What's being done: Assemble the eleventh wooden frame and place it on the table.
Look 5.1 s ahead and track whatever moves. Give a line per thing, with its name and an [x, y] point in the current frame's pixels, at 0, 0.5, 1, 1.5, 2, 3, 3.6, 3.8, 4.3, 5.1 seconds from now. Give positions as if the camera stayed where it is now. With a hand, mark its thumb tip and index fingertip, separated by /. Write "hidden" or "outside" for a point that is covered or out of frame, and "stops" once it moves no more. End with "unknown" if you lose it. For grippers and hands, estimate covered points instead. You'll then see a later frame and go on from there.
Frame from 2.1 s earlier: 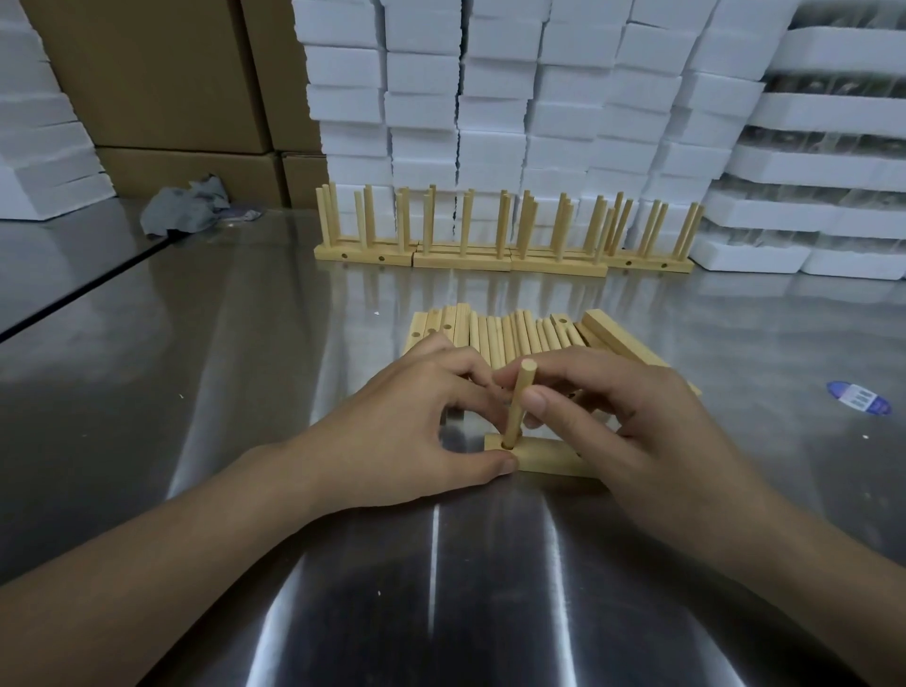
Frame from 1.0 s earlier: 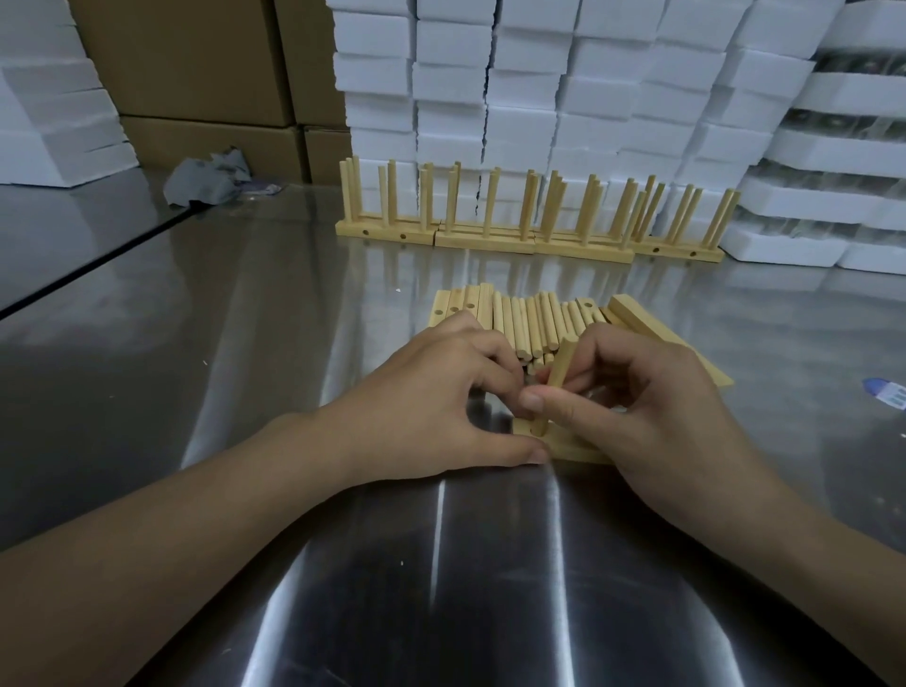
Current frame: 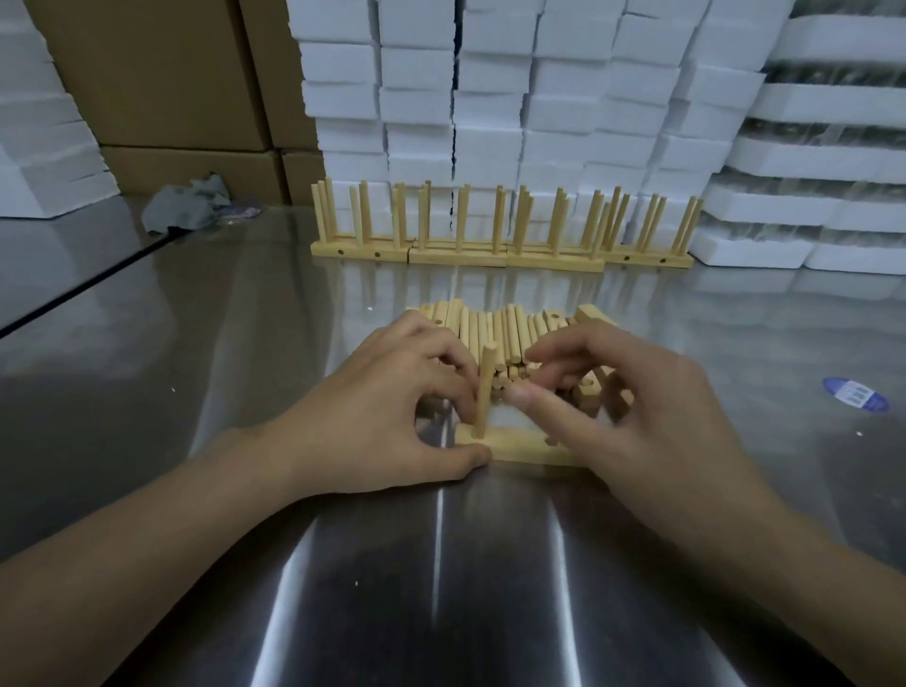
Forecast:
wooden base bar with three holes: [545, 449] [517, 441] stops
round wooden dowel: [484, 390] [450, 383] [451, 381] [452, 379] [453, 378] [449, 384] [445, 388] [446, 390] [450, 392] [410, 346]
round wooden dowel: hidden hidden hidden [516, 351] [517, 374] [520, 342] [553, 383] [542, 389] [529, 395] [527, 387]
left hand: [494, 452]/[473, 434] [466, 443]/[446, 425] [468, 441]/[451, 420] [468, 438]/[461, 415] [470, 436]/[467, 416] [468, 325]/[479, 308] [460, 338]/[473, 360] [463, 335]/[467, 367] [466, 329]/[472, 358] [476, 411]/[533, 355]
right hand: [514, 396]/[527, 366] [538, 392]/[520, 387] [521, 411]/[511, 368] [524, 411]/[506, 389] [520, 405]/[503, 385] [550, 377]/[553, 357] [582, 348]/[552, 335] [560, 350]/[535, 330] [528, 375]/[513, 345] [501, 409]/[518, 399]

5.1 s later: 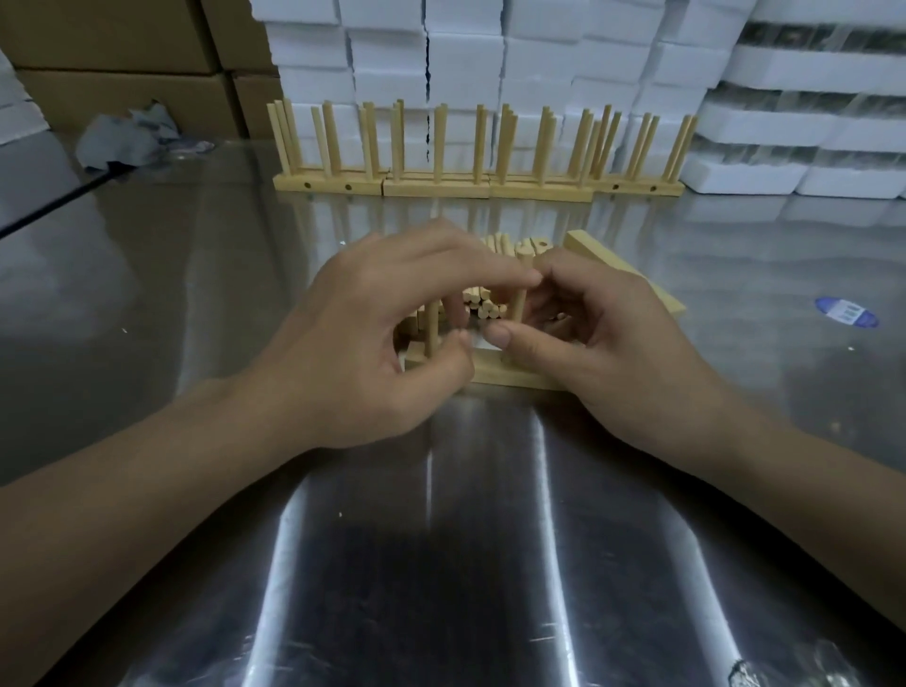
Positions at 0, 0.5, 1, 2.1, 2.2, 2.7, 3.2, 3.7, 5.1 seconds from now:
wooden base bar with three holes: [504, 370] [504, 370] [476, 366] [465, 361] stops
round wooden dowel: [517, 305] [510, 294] [466, 300] stops
round wooden dowel: hidden hidden hidden [525, 200] [522, 202] [519, 201] [526, 224] [555, 194] [556, 307]
left hand: [462, 332]/[523, 267] [453, 304]/[512, 246] [470, 363]/[480, 244] [440, 243]/[449, 222] [438, 243]/[446, 222] [439, 241]/[445, 213] [441, 250]/[446, 219] [453, 243]/[458, 226] [463, 272]/[478, 231]
right hand: [490, 331]/[507, 319] [497, 329]/[505, 312] [505, 306]/[506, 264] [592, 208]/[597, 162] [587, 209]/[595, 161] [583, 208]/[594, 159] [547, 230]/[535, 199] [566, 214]/[561, 189] [537, 296]/[562, 306]

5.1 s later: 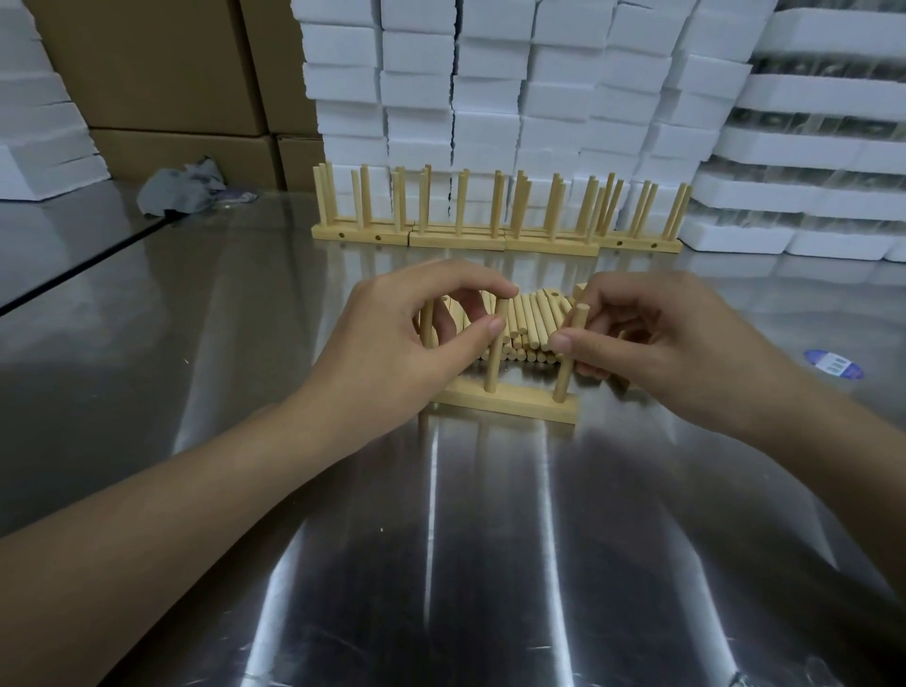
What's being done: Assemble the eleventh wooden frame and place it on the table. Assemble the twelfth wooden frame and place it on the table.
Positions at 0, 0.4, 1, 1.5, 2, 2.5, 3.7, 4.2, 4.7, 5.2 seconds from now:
wooden base bar with three holes: [490, 398] [490, 398] [490, 398] [490, 398] [491, 397] [545, 280] [645, 255] stops
round wooden dowel: [426, 329] [426, 329] [426, 329] [426, 329] [427, 330] [484, 213] [617, 220] [618, 211] stops
round wooden dowel: [497, 346] [497, 346] [495, 345] [496, 343] [495, 344] [566, 219] [658, 223] [656, 216] stops
round wooden dowel: [571, 353] [571, 355] [566, 353] [567, 350] [571, 344] [645, 216] [698, 223] stops
wooden base bar with top and side holes: [624, 333] [624, 333] [624, 333] [624, 333] [624, 333] [624, 333] [624, 333] [643, 309] [508, 399] [511, 403]
left hand: [491, 320]/[504, 286] [490, 322]/[507, 290] [493, 323]/[507, 290] [491, 323]/[508, 288] [490, 325]/[508, 284] [318, 196]/[348, 190] [412, 289]/[417, 288] [413, 302]/[414, 293] [401, 309]/[410, 306] [437, 315]/[446, 295]
right hand: [555, 343]/[576, 352] [547, 356]/[548, 355] [540, 348]/[543, 322] [555, 317]/[563, 298] [538, 403]/[544, 390] [607, 288]/[632, 301] [673, 260]/[707, 246] [599, 314]/[632, 332] [521, 386]/[503, 401] [510, 401]/[497, 377]

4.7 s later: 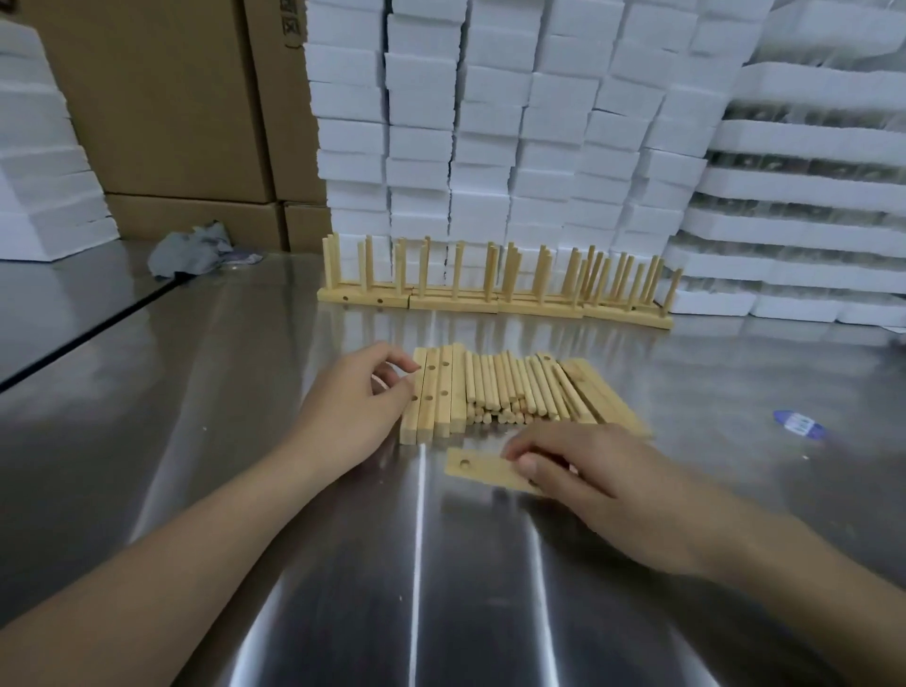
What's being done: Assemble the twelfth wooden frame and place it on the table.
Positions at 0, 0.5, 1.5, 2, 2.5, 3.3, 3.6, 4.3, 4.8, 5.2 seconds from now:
wooden base bar with top and side holes: [521, 477] [519, 484] [535, 485] [520, 483] [519, 485] [534, 490] [534, 490] [529, 506] [502, 485] [495, 483]
round wooden dowel: hidden hidden [510, 388] [509, 399] [477, 424] [474, 426] [476, 434] [494, 446] [441, 427] [436, 428]
left hand: [408, 376]/[417, 373] [443, 384]/[451, 364] [468, 339]/[488, 342] [508, 394]/[522, 344] [476, 422]/[500, 393] [485, 451]/[496, 425] [485, 458]/[494, 451] [506, 473]/[499, 477] [455, 461]/[456, 457] [450, 460]/[446, 455]
right hand: [524, 455]/[507, 466] [516, 470]/[502, 445] [531, 444]/[528, 422] [518, 480]/[515, 451] [518, 493]/[512, 462] [493, 385]/[482, 354] [468, 399]/[468, 399] [484, 408]/[488, 420] [544, 328]/[529, 351] [487, 419]/[480, 386]

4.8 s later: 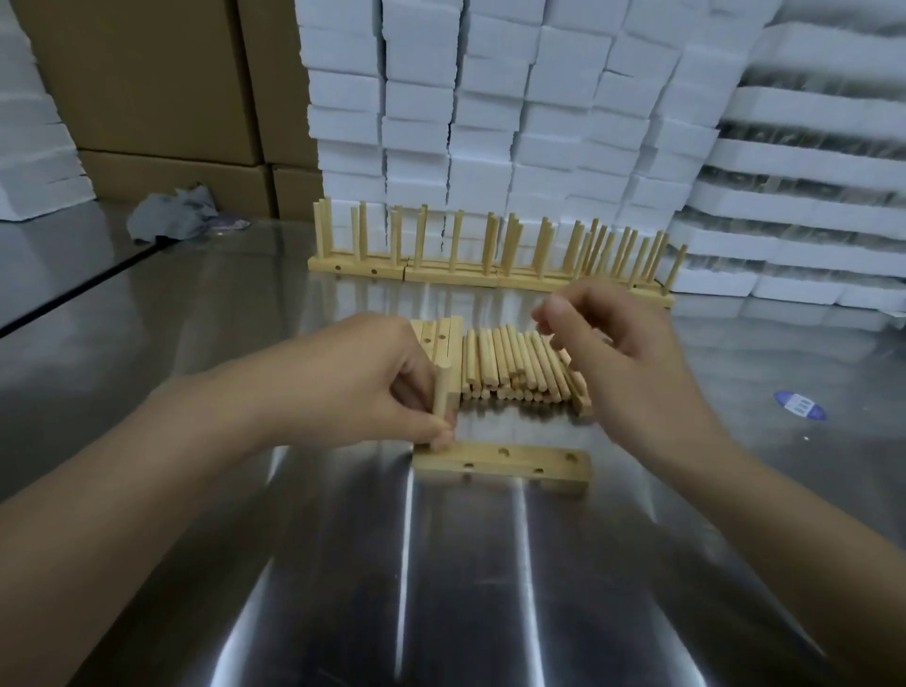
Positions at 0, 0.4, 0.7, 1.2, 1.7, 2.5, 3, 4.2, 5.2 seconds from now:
wooden base bar with top and side holes: [503, 462] [496, 460] [497, 460] [503, 460] [503, 460] [503, 460] [503, 460] [502, 466] [438, 455]
round wooden dowel: hidden hidden [489, 339] [516, 321] [539, 318] [520, 402] [521, 411] [518, 411] [444, 397]
left hand: [454, 437]/[455, 433] [448, 436]/[445, 430] [474, 430]/[460, 424] [466, 341]/[474, 336] [472, 341]/[486, 352] [482, 350]/[485, 395] [488, 353]/[485, 399] [467, 387]/[526, 354] [414, 346]/[448, 346]
right hand: [553, 299]/[535, 323] [486, 395]/[479, 361] [505, 336]/[499, 326] [553, 344]/[554, 318] [593, 317]/[574, 294] [537, 383]/[509, 359] [530, 389]/[504, 392] [494, 421]/[497, 416] [516, 373]/[511, 371]

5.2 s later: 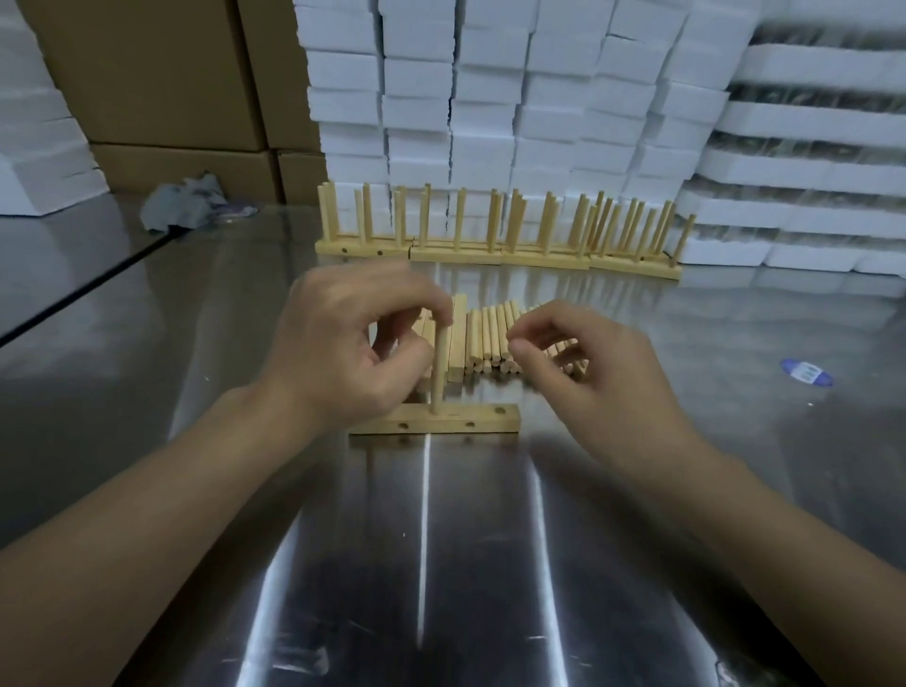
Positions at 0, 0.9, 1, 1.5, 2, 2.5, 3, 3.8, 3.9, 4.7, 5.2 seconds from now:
wooden base bar with top and side holes: [435, 419] [461, 426] stops
round wooden dowel: [439, 365] [439, 365] [451, 368] [451, 368] [451, 368] [461, 376] [460, 377] [463, 356] [463, 356] hidden hidden
round wooden dowel: hidden [506, 291] [517, 288] [511, 278] [557, 290] [532, 363] [527, 372] stops
left hand: [414, 322]/[448, 321] [429, 309]/[453, 326] [422, 282]/[440, 305] [459, 282]/[462, 290] [488, 308]/[493, 316] [493, 305]/[482, 321] [493, 309]/[486, 315] [489, 351]/[557, 325] [486, 349]/[553, 324] stops
right hand: [516, 346]/[511, 344] [550, 291]/[549, 281] [574, 287]/[576, 277] [566, 296]/[571, 276] [580, 277]/[548, 282] [528, 339]/[530, 372] [523, 361]/[528, 387] [500, 380]/[533, 397] [497, 377]/[538, 396] [502, 394]/[520, 399] [500, 390]/[526, 399]

